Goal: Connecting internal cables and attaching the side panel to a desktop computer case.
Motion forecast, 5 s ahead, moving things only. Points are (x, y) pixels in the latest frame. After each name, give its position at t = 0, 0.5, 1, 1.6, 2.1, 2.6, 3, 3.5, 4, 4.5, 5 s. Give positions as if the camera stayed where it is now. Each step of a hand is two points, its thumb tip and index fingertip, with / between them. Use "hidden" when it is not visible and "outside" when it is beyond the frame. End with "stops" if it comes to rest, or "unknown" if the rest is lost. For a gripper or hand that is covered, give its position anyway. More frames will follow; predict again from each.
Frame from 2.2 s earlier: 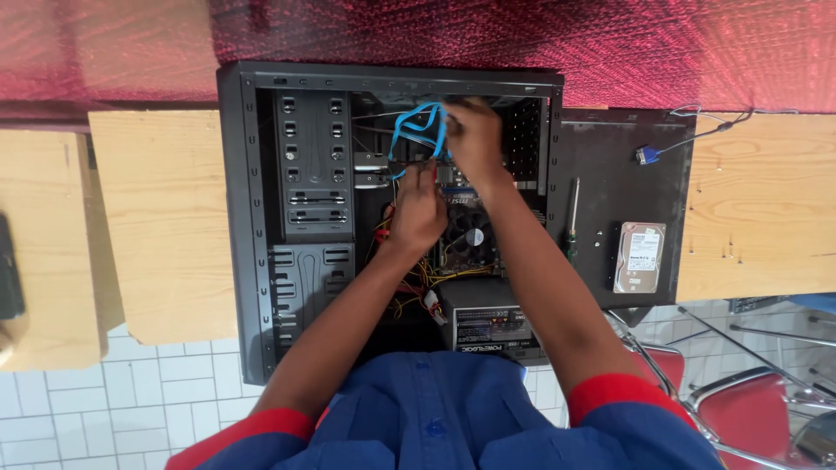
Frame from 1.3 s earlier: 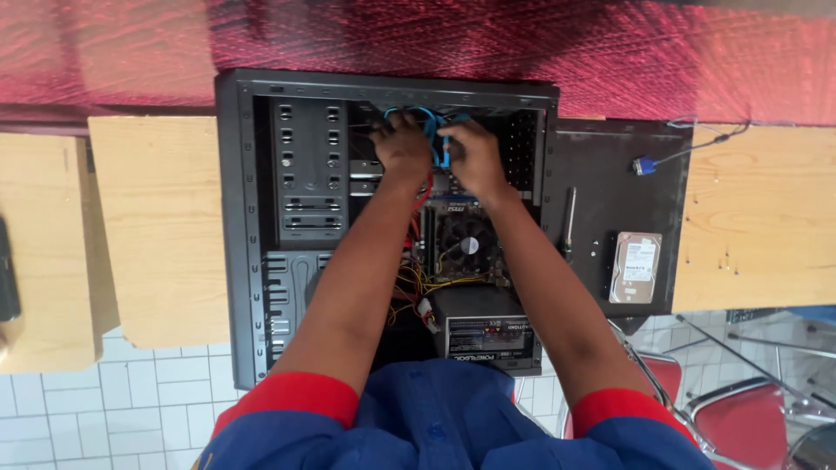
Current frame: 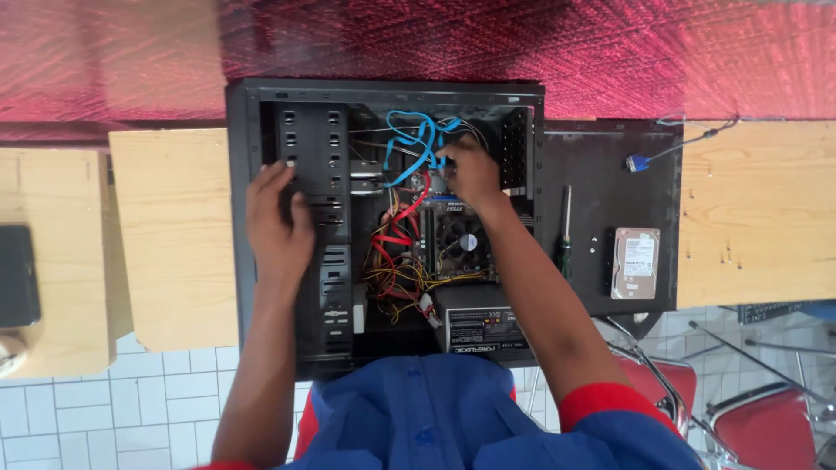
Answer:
black desktop computer case: (388, 228) (393, 229) (390, 228) (387, 234) (388, 228) (392, 229) (396, 227) (393, 224) (397, 220) (400, 213) (398, 221)
blue SATA cable: (415, 144) (421, 143) (422, 136) (421, 138) (434, 133) (433, 134) (429, 142) stops
left hand: (294, 196)/(291, 170) (249, 234)/(223, 207) (243, 233)/(217, 211) (240, 234)/(220, 214) (240, 233)/(219, 214) (244, 234)/(225, 217) (280, 234)/(234, 205) (278, 236)/(236, 215) (276, 231)/(230, 212) (273, 232)/(227, 212) (274, 231)/(235, 213)
right hand: (443, 177)/(438, 161) (439, 174)/(436, 163) (443, 168)/(447, 165) (435, 173)/(439, 160) (441, 170)/(438, 155) (441, 168)/(445, 162) (538, 203)/(538, 202) (532, 240)/(542, 218) (424, 246)/(401, 214) (417, 240)/(404, 216) (535, 209)/(544, 180)

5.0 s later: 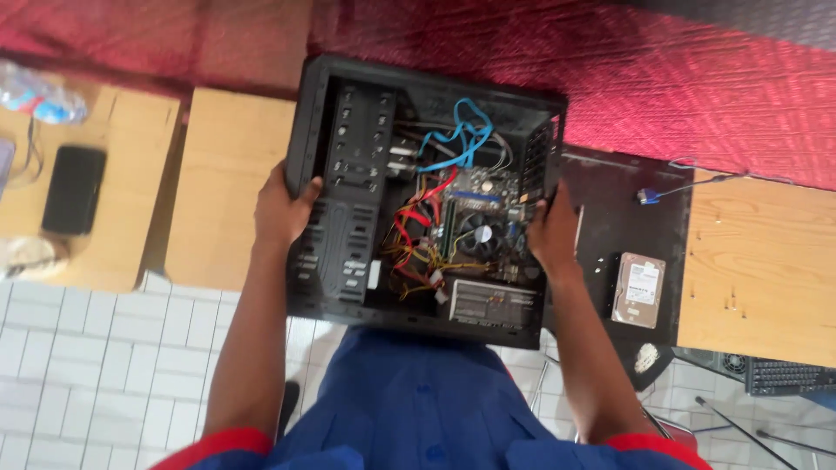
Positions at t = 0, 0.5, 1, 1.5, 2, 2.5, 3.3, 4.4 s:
left hand: (318, 177)/(286, 161) (314, 185)/(286, 172) (339, 206)/(347, 191) (414, 260)/(424, 243) (423, 256)/(423, 248) (427, 259)/(437, 253) (432, 266)/(423, 265) (329, 214)/(279, 184)
right hand: (549, 201)/(559, 177) (537, 196)/(558, 174) (505, 189)/(507, 171) (473, 249)/(457, 248) (452, 268)/(445, 265) (449, 274)/(446, 268) (592, 207)/(579, 207) (607, 293)/(670, 284)

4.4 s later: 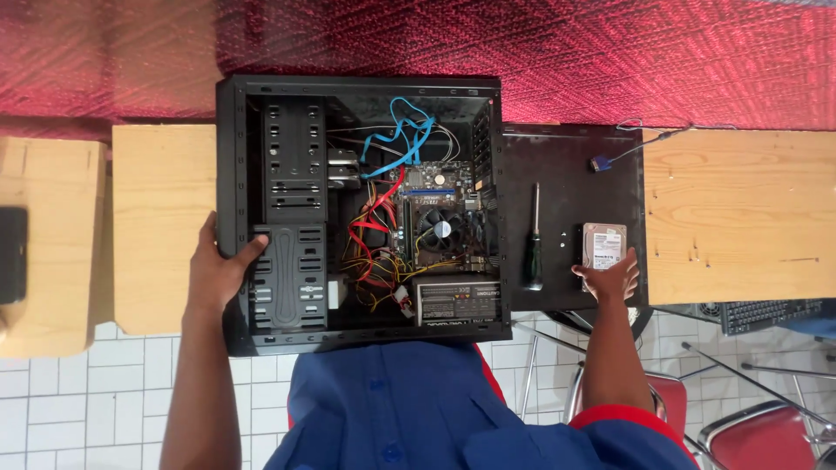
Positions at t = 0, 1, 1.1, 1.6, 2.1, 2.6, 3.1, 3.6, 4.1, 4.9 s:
silver hard drive: (604, 253) (692, 209) stops
green-handled screwdriver: (534, 236) (534, 236) (534, 236) (534, 236) (534, 236) (534, 236) (558, 253) (531, 263) (553, 259) (533, 145)
small silver screws: (563, 240) (563, 240) (563, 240) (561, 246) (677, 273) hidden hidden hidden hidden hidden
left hand: (270, 239)/(213, 216) (268, 233)/(232, 221) (275, 231)/(232, 217) (272, 236)/(216, 213) (269, 237)/(210, 214) (271, 237)/(211, 216) (269, 240)/(218, 215) (272, 241)/(230, 210) (273, 230)/(238, 204) (274, 232)/(231, 206)
right hand: (574, 268)/(632, 249) (663, 219)/(708, 212) (636, 223)/(658, 211) (557, 256)/(552, 243) (674, 280)/(670, 268) (568, 232)/(568, 230) (535, 247)/(550, 255) (502, 246)/(529, 277) (537, 241)/(526, 268) (518, 144)/(510, 128)

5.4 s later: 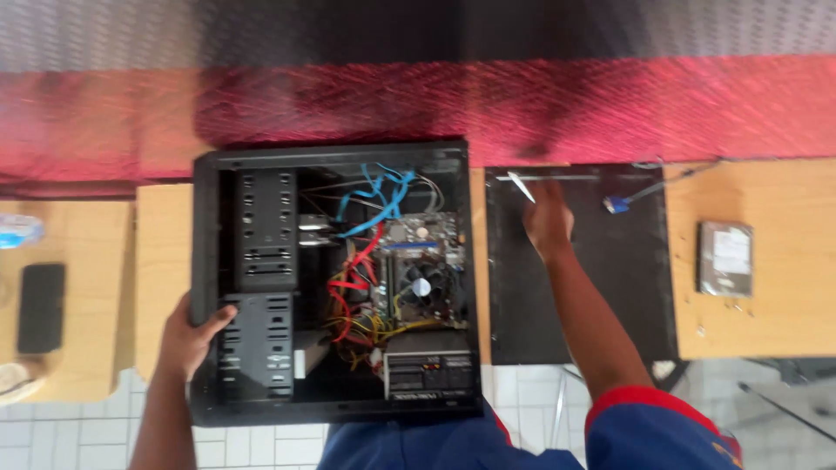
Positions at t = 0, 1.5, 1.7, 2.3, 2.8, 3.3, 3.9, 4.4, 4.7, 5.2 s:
black metal side panel: (580, 261) (578, 269) (585, 274) (623, 279) (663, 342) (726, 465) outside outside outside (270, 447)
green-handled screwdriver: (538, 209) (602, 390) (612, 395) (694, 393) (770, 450) outside outside outside outside outside
left hand: (238, 310)/(215, 293) (233, 316)/(215, 299) (233, 317)/(212, 299) (232, 318)/(215, 302) (226, 323)/(212, 304) (201, 335)/(172, 312) (273, 379)/(287, 338) (212, 344)/(234, 292) outside outside/(151, 351)
right hand: (534, 207)/(535, 192) (590, 367)/(590, 368) (601, 366)/(614, 384) (687, 363)/(694, 382) (757, 411)/(772, 446) outside outside outside outside outside

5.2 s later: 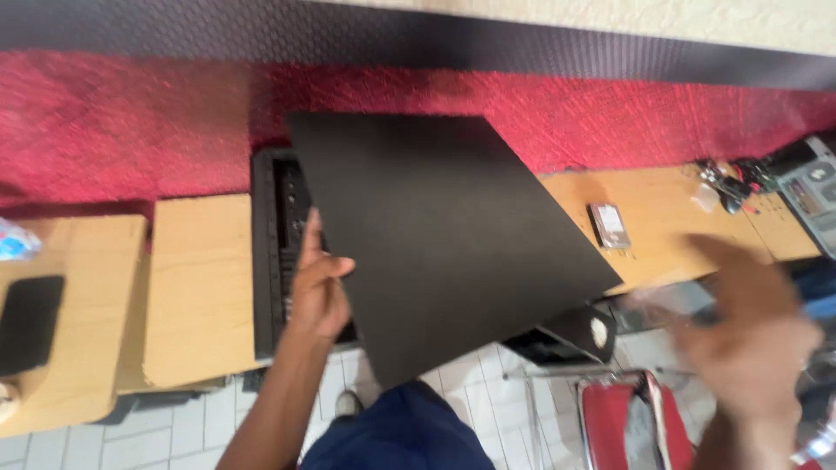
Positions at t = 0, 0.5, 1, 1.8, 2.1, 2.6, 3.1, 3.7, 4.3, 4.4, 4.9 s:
black metal side panel: (438, 228) (403, 272) (343, 313) (383, 288) (396, 265) (392, 270) (389, 268) (390, 267) (380, 256) (376, 253) (381, 244)
green-handled screwdriver: (587, 337) (559, 356) (497, 357) (525, 335) (527, 325) (526, 321) (526, 324) (526, 327) (513, 329) (507, 328) (507, 313)
left hand: (351, 265)/(324, 207) (293, 330)/(277, 270) (251, 354)/(223, 338) (288, 337)/(264, 316) (297, 296)/(277, 277) (301, 298)/(283, 281) (302, 298)/(283, 280) (300, 299)/(282, 281) (288, 290)/(271, 269) (284, 281)/(268, 261) (286, 272)/(271, 254)
right hand: (644, 305)/(676, 249) (528, 341)/(527, 318) (464, 352)/(461, 330) (496, 328)/(493, 307) (496, 314)/(497, 296) (496, 312)/(499, 296) (497, 314)/(495, 294) (497, 318)/(498, 297) (487, 318)/(496, 300) (483, 315)/(490, 297) (484, 300)/(493, 283)

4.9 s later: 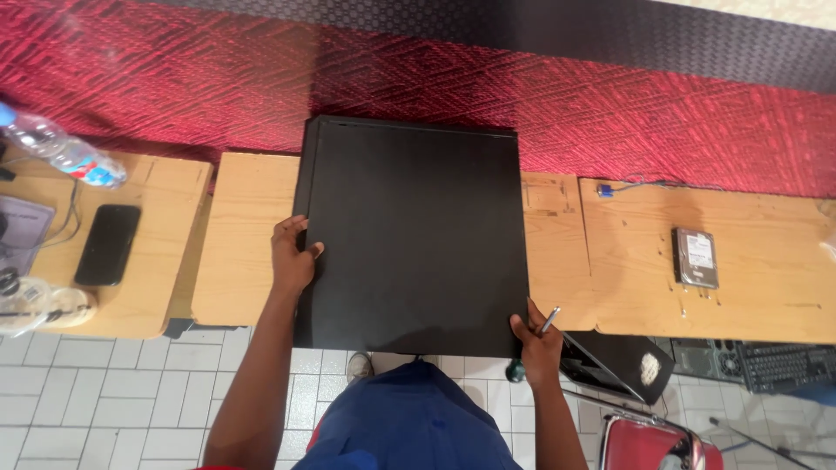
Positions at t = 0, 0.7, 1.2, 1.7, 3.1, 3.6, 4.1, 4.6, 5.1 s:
black metal side panel: (417, 235) (414, 230) (417, 226) (419, 228) (414, 225) (414, 223) (457, 242) (500, 266) (460, 250)
green-handled screwdriver: (536, 337) (544, 323) (534, 312) (527, 315) (566, 335) (478, 370) (522, 360) (710, 292) (600, 202)
left hand: (319, 244)/(308, 223) (322, 244)/(308, 225) (323, 239)/(311, 221) (331, 242)/(311, 224) (320, 286)/(298, 248) (309, 323)/(293, 300) (295, 333)/(300, 317) (315, 223)/(323, 200) (355, 228)/(334, 209)
right hand: (513, 318)/(529, 300) (525, 302)/(535, 288) (517, 304)/(529, 294) (505, 309)/(525, 298) (539, 313)/(541, 301) (468, 333)/(462, 342) (516, 333)/(513, 327) (663, 280)/(666, 247) (559, 191)/(572, 180)

